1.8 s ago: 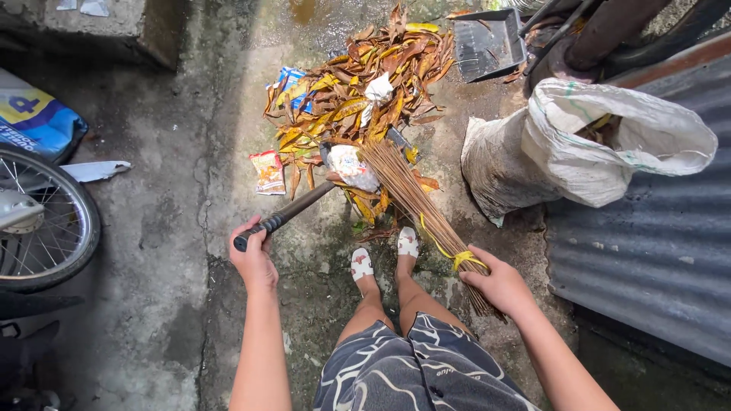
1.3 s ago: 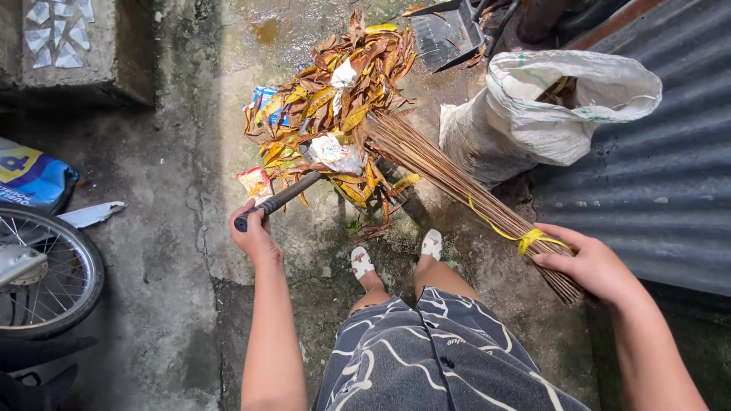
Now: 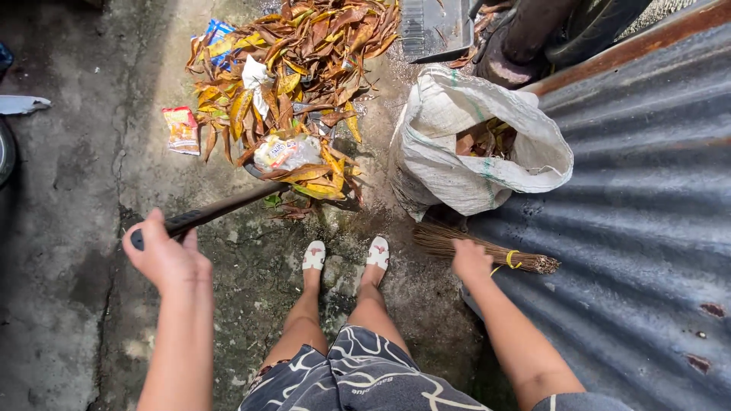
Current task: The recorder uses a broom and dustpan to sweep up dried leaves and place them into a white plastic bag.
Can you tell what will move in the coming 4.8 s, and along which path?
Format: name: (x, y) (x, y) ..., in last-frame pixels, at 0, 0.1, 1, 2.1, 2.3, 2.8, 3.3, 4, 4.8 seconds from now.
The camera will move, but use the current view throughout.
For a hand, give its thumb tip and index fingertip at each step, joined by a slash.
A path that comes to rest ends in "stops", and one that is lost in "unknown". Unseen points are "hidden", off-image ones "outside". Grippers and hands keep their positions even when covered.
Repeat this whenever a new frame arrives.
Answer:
black long-handled dustpan: (268, 188) (273, 192) (257, 242) (455, 267) (499, 294) (516, 277) (500, 279) (506, 175) (496, 149)
white woven plastic sack: (480, 143) (480, 143) (480, 143) (480, 143) (480, 143) (480, 143) (479, 137) (479, 123) (460, 137)
clear printed plastic wrapper: (287, 154) (289, 155) (235, 197) (457, 197) (497, 232) (503, 224) (483, 229) (528, 122) hidden
left hand: (156, 215)/(148, 224) (181, 203)/(179, 218) (342, 280)/(323, 251) (278, 248)/(274, 242) (300, 194)/(298, 192) (406, 107)/(409, 99) (418, 108)/(420, 106) (405, 119)/(439, 106) (416, 131)/(442, 112)
right hand: (458, 257)/(455, 240) (391, 256)/(389, 230) (293, 221)/(307, 215) (610, 353)/(621, 351) (664, 399)/(678, 393) (652, 371)/(662, 363) (620, 361)/(630, 351) (565, 125)/(580, 140) (512, 58)/(541, 52)

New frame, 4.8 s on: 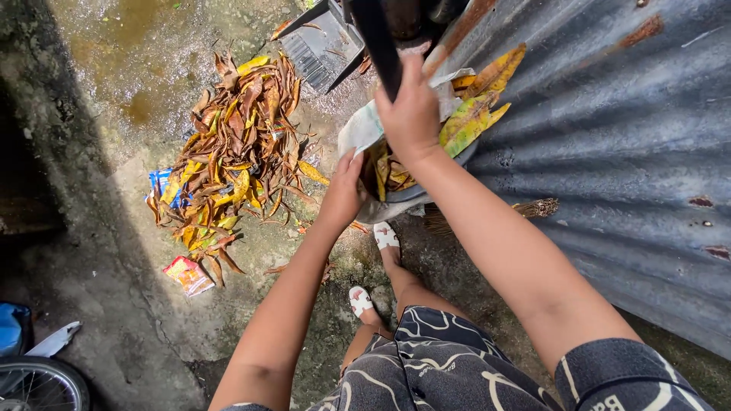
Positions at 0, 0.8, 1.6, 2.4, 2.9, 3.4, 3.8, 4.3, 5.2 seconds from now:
stick broom with yellow tie: (528, 209) (528, 209) (528, 209) (478, 256) (470, 284) (305, 313) (308, 336) (193, 322) (179, 287)
black long-handled dustpan: (432, 174) (475, 266) hidden (237, 359) (266, 371) (216, 391) (202, 410) (205, 409) (165, 402)
white woven plastic sack: (394, 148) (409, 184) (421, 157) stops
left hand: (354, 187)/(361, 154) (360, 203)/(358, 172) (269, 299)/(264, 256) outside outside outside outside outside outside
right hand: (379, 88)/(400, 65) (348, 140)/(348, 101) unknown

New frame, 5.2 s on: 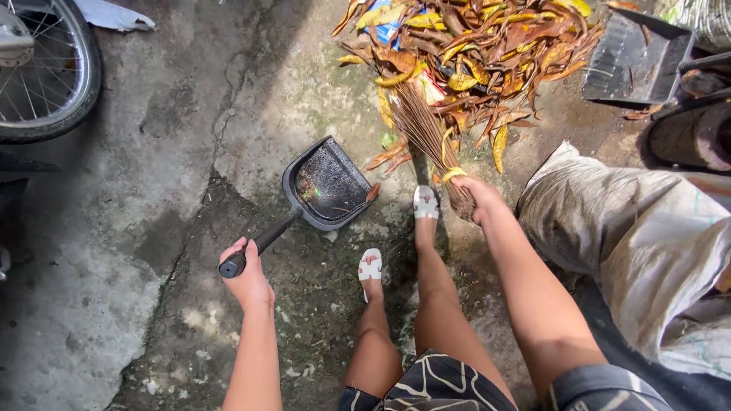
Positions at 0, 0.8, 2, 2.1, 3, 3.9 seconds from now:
stick broom with yellow tie: (432, 139) (548, 153) (469, 91) (455, 119) (453, 90) (507, 153)
black long-handled dustpan: (304, 207) (402, 140) (395, 133) (392, 134) (378, 132) (384, 162)
left hand: (249, 243)/(240, 246) (372, 157)/(363, 160) (402, 157)/(391, 151) (402, 156)/(390, 151) (401, 150)/(382, 154) (401, 184)/(401, 187)
right hand: (454, 177)/(452, 173) (562, 178)/(553, 184) (481, 141)/(482, 131) (478, 169)/(481, 153) (469, 135)/(469, 130) (519, 189)/(518, 185)

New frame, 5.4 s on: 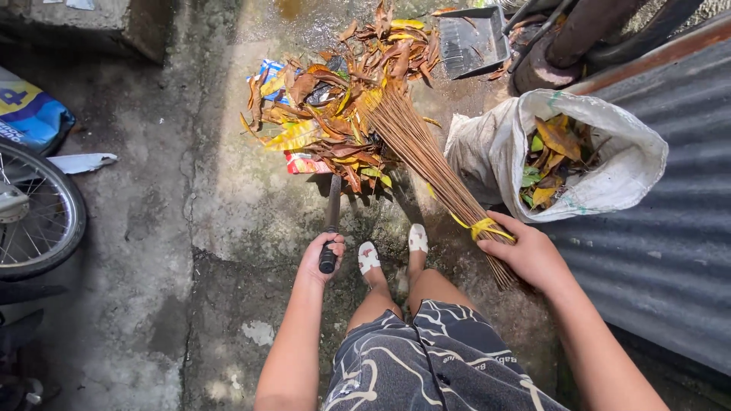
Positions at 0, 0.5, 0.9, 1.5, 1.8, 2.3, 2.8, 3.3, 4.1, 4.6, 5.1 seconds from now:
stick broom with yellow tie: (432, 177) (507, 248) (535, 231) (542, 195) stops
black long-handled dustpan: (336, 185) (348, 175) (378, 179) (395, 184) (383, 184) (379, 172) (447, 165) (582, 246) (607, 248) (613, 223) (588, 187)
white woven plastic sack: (560, 154) (560, 154) (560, 154) (560, 154) (560, 154) (560, 154) (560, 154) (560, 154) (509, 98) (476, 98) (452, 101)
red and white snack wrapper: (306, 163) (314, 160) (338, 168) (347, 189) (336, 208) (330, 181) (385, 168) (536, 259) (578, 257) (585, 219) (540, 191)
left hand: (333, 231)/(335, 236) (337, 215)/(340, 221) (367, 219)/(370, 225) (426, 178)/(434, 179) (450, 158)/(465, 155) (377, 254)/(380, 239) (313, 267)/(316, 268) (330, 195)/(326, 202) (470, 86)/(467, 77) (422, 105)/(435, 94) (445, 116)/(453, 106)
right hand: (483, 246)/(492, 215) (561, 301)/(563, 273) (579, 250)/(564, 241) (400, 217)/(414, 187) (390, 179)/(401, 166) (422, 159)/(428, 154) (528, 178)/(533, 169) outside (727, 282)/(724, 272) outside (636, 184)/(642, 184)

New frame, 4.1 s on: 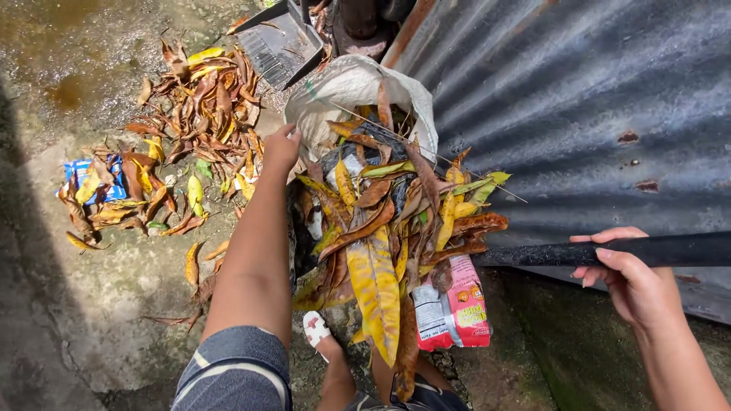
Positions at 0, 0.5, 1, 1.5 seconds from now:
black long-handled dustpan: (491, 257) (480, 234) (426, 230) (407, 228)
white woven plastic sack: (360, 108) (321, 131) (272, 157) (281, 174)
red and white snack wrapper: (451, 308) (437, 269) (377, 267) (369, 242)
left hand: (299, 137)/(294, 127) (256, 190)/(264, 171) (280, 193)/(283, 179) (280, 206)/(282, 181)
right hand: (606, 253)/(600, 240) (594, 223)/(591, 216) (465, 209)/(472, 204) (400, 145)/(420, 139)

